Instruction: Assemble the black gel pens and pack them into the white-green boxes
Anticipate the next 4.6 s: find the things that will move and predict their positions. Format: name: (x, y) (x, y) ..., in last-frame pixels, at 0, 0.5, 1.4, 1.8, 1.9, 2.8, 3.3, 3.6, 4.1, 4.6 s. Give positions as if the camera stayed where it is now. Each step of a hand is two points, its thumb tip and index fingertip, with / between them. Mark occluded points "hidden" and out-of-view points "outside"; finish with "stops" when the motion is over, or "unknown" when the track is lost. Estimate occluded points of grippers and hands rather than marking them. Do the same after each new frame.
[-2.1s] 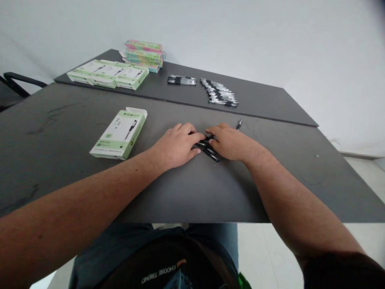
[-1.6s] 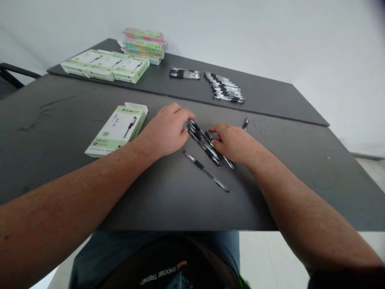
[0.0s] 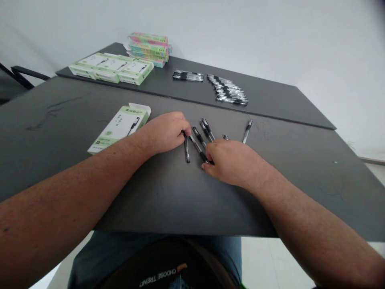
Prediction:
bunch of black gel pens: (203, 140) (210, 141) (208, 143) (199, 148) (198, 147) (199, 147) (199, 147) (199, 147) (199, 146) (196, 143)
left hand: (181, 134)/(187, 137) (180, 133)/(184, 137) (187, 150)/(202, 145) (191, 149)/(199, 145) (190, 148)/(199, 144) (187, 148)/(192, 142) (184, 145)/(194, 142) (184, 144)/(198, 136) (177, 134)/(181, 128) (190, 131)/(185, 119)
right hand: (205, 163)/(209, 162) (226, 113)/(224, 120) (212, 140)/(206, 133) (207, 152)/(202, 148) (212, 147)/(206, 143) (209, 137)/(208, 132) (212, 136)/(209, 131) (213, 135)/(210, 131) (219, 134)/(212, 133) (219, 130)/(211, 128)

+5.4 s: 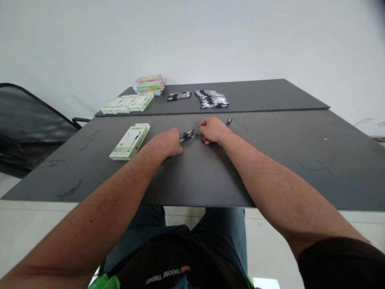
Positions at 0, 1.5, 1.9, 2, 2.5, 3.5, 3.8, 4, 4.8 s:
white-green pen box: (131, 141) (131, 141) (137, 138) (138, 133) (172, 126) stops
bunch of black gel pens: (187, 137) (201, 122) (203, 123) (203, 123) (208, 56) (164, 43) (173, 43) (167, 48) (178, 85)
left hand: (179, 152)/(176, 138) (139, 132)/(120, 120) (149, 142)/(136, 131) (152, 134)/(143, 126) (177, 131)/(165, 109) (172, 138)/(168, 122) (173, 139)/(170, 112) (174, 139)/(171, 113) (173, 137)/(173, 116)
right hand: (200, 131)/(196, 132) (179, 121)/(183, 122) (179, 123)/(186, 123) (178, 121)/(186, 122) (157, 56)/(172, 61) (104, 54)/(127, 62) (114, 43)/(142, 53) (117, 55)/(126, 60) (139, 101)/(154, 103)

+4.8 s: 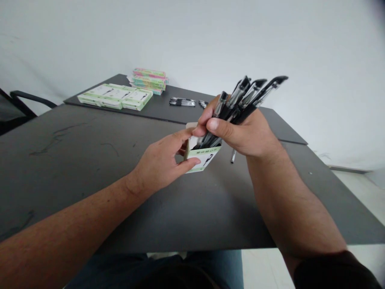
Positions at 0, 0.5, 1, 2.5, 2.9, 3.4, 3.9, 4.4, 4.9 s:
bunch of black gel pens: (235, 111) (209, 130) (206, 140) (209, 151) (206, 145) (205, 149) (201, 149) (201, 152) (203, 159)
left hand: (197, 160)/(199, 134) (197, 159)/(196, 131) (197, 160)/(195, 128) (194, 163)/(199, 151) (195, 165)/(201, 147) (192, 165)/(201, 147) (190, 161)/(198, 139) (188, 165)/(190, 141) (186, 166)/(192, 151)
right hand: (204, 128)/(200, 125) (210, 134)/(195, 110) (218, 130)/(208, 132) (206, 167)/(220, 130) (202, 169)/(212, 139) (202, 170)/(213, 134) (199, 170)/(213, 129) (199, 167)/(203, 157) (200, 170)/(198, 159)

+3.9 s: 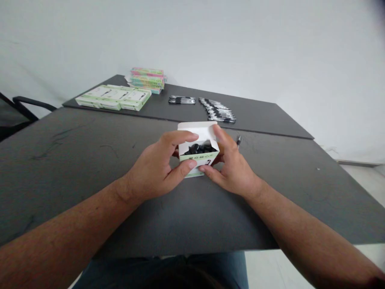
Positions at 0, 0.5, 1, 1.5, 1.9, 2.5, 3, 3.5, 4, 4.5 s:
white-green pen box: (198, 153) (199, 152) (201, 157) (199, 158) (198, 158) (200, 161) (200, 162) stops
bunch of black gel pens: (200, 149) (200, 151) (202, 158) (201, 154) (200, 151) hidden hidden hidden hidden hidden
left hand: (189, 162)/(196, 138) (188, 166)/(187, 140) (185, 166)/(190, 151) (181, 159)/(190, 154) (183, 154)/(189, 152) (186, 160)/(196, 155) (188, 162)/(197, 157) (190, 161)/(195, 158) (192, 160)/(194, 158) (190, 157)/(193, 158)
right hand: (199, 170)/(212, 127) (199, 167)/(203, 157) (201, 170)/(198, 159) (200, 170)/(207, 145) (213, 160)/(211, 152) (213, 164)/(214, 153) (216, 162)/(215, 156) stops

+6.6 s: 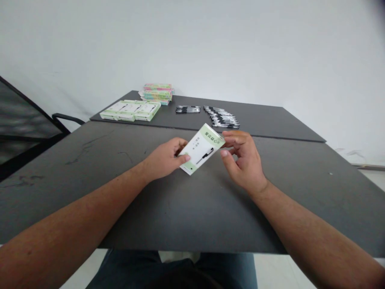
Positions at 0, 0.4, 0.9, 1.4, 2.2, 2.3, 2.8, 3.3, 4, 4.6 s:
white-green pen box: (201, 149) (159, 135) stops
bunch of black gel pens: (188, 109) (188, 109) (188, 109) (188, 109) (184, 111) (185, 112) (188, 121) (199, 152) (205, 173) (194, 176)
left hand: (190, 156)/(190, 148) (160, 134)/(146, 126) (169, 146)/(158, 133) (162, 135)/(156, 126) (170, 141)/(166, 150) (170, 142)/(166, 152) (166, 139)/(162, 147) (170, 142)/(163, 148) (192, 176)/(200, 171) (182, 165)/(189, 164)
right hand: (221, 152)/(225, 141) (222, 150)/(222, 137) (219, 153)/(217, 139) (217, 156)/(213, 144) (181, 107)/(185, 98) (179, 108)/(185, 99) (179, 119)/(187, 116) (194, 155)/(200, 150) (206, 172)/(206, 171) (200, 176)/(192, 171)

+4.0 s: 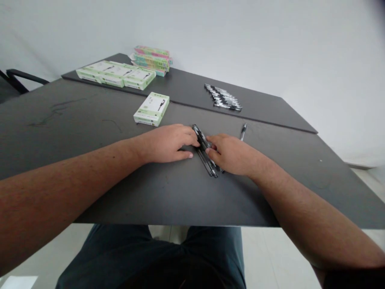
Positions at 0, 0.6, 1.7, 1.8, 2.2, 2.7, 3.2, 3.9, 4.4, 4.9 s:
bunch of black gel pens: (205, 151) (194, 152) stops
black gel pen: (243, 133) (243, 133) (221, 145) stops
left hand: (190, 154)/(199, 149) (180, 141)/(187, 141) (176, 143)/(186, 143) (174, 142)/(187, 144) (180, 146)/(197, 147) (178, 146)/(192, 148) (171, 141)/(183, 145) (181, 152)/(200, 147) (172, 143)/(182, 151) (177, 148)/(190, 152)
right hand: (206, 150)/(205, 150) (200, 153)/(191, 147) (220, 144)/(215, 139) stops

